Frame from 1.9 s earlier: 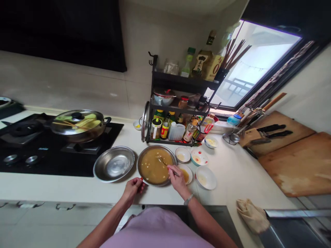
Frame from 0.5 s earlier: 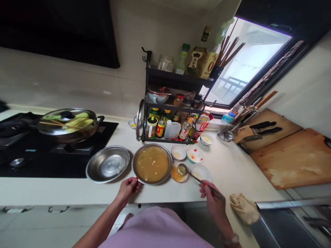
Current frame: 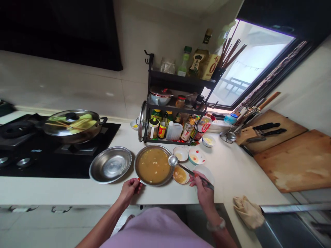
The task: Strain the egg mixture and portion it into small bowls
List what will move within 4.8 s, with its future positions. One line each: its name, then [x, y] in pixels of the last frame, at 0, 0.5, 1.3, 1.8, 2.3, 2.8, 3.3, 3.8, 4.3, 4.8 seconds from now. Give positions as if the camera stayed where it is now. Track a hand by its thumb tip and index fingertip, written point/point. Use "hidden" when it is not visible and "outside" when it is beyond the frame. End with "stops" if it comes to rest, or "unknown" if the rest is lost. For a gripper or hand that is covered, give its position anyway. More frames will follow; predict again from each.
long-handled metal ladle: [187, 171] [172, 163] [180, 167] [191, 173] [196, 179] [173, 164] [175, 167] [182, 171] [201, 179] [185, 174]
right hand: [195, 175]/[193, 171] [176, 168]/[174, 165] [188, 169]/[188, 167] [204, 177]/[203, 175] [205, 191]/[201, 184] [177, 170]/[173, 167] [183, 167]/[182, 167] [193, 172]/[191, 171] [212, 183]/[210, 180] [193, 185]/[188, 179]

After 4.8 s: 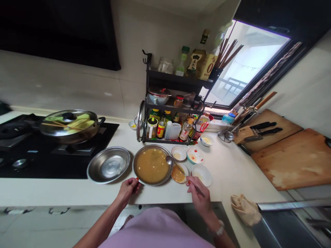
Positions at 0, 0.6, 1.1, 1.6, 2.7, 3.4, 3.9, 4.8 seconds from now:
long-handled metal ladle: [183, 173] [169, 163] [177, 168] [189, 173] [171, 167] [179, 168] [168, 169] [184, 171]
right hand: [191, 184]/[186, 178] [177, 164]/[175, 163] [186, 169]/[184, 168] [202, 175]/[200, 174] [176, 173]/[173, 170] [188, 170]/[186, 168] [174, 172]/[171, 170] [197, 173]/[195, 172]

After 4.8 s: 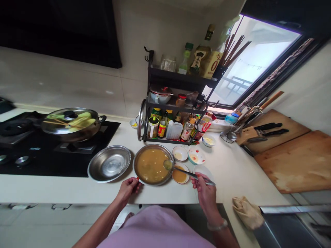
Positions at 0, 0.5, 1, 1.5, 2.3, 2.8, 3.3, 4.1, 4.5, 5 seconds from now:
long-handled metal ladle: [185, 172] [198, 182] [164, 169] [166, 167] [194, 175] [199, 178] [174, 172] [172, 170] [181, 173] [201, 178]
right hand: [198, 175]/[196, 173] [206, 194]/[201, 187] [169, 176]/[164, 173] [175, 167]/[174, 166] [207, 179]/[205, 178] [207, 191]/[204, 184] [180, 179]/[175, 175] [181, 171]/[180, 170] [191, 174]/[190, 173] [214, 182]/[212, 180]

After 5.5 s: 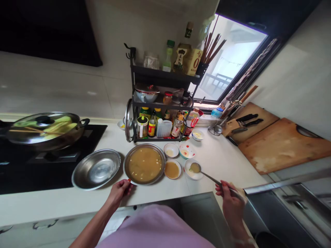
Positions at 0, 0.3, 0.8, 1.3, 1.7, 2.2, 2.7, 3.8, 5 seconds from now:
long-handled metal ladle: [213, 180] [210, 179] [166, 172] [172, 169] [191, 170] [196, 170] [167, 165] [174, 171] [173, 174]
right hand: [222, 182]/[221, 182] [216, 191]/[213, 185] [172, 176]/[168, 173] [181, 168]/[178, 167] [200, 168]/[196, 168] [205, 181]/[201, 177] [170, 169]/[166, 166] [185, 172]/[184, 171] [181, 181]/[178, 176]

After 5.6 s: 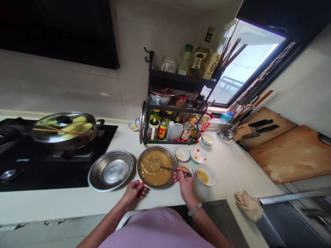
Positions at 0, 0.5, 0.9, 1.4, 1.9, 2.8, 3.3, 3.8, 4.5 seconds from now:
long-handled metal ladle: [171, 169] [184, 174] [202, 180] [226, 189] [191, 176] [176, 171] [192, 181] [226, 187] [195, 176]
right hand: [179, 170]/[178, 169] [195, 176]/[193, 175] unknown

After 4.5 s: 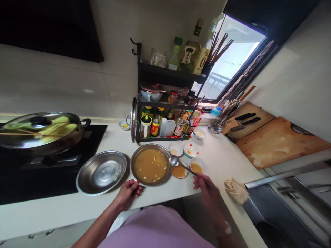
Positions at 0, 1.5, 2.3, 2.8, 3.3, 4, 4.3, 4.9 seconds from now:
long-handled metal ladle: [189, 170] [190, 172] [200, 171] [161, 174] [172, 172] [205, 172] [217, 177] [176, 175]
right hand: [200, 177]/[197, 174] [203, 176]/[202, 175] [208, 183]/[205, 177] [166, 178]/[163, 176] [182, 173]/[180, 172] [218, 177]/[217, 176] [227, 179]/[225, 180] [185, 183]/[181, 180]

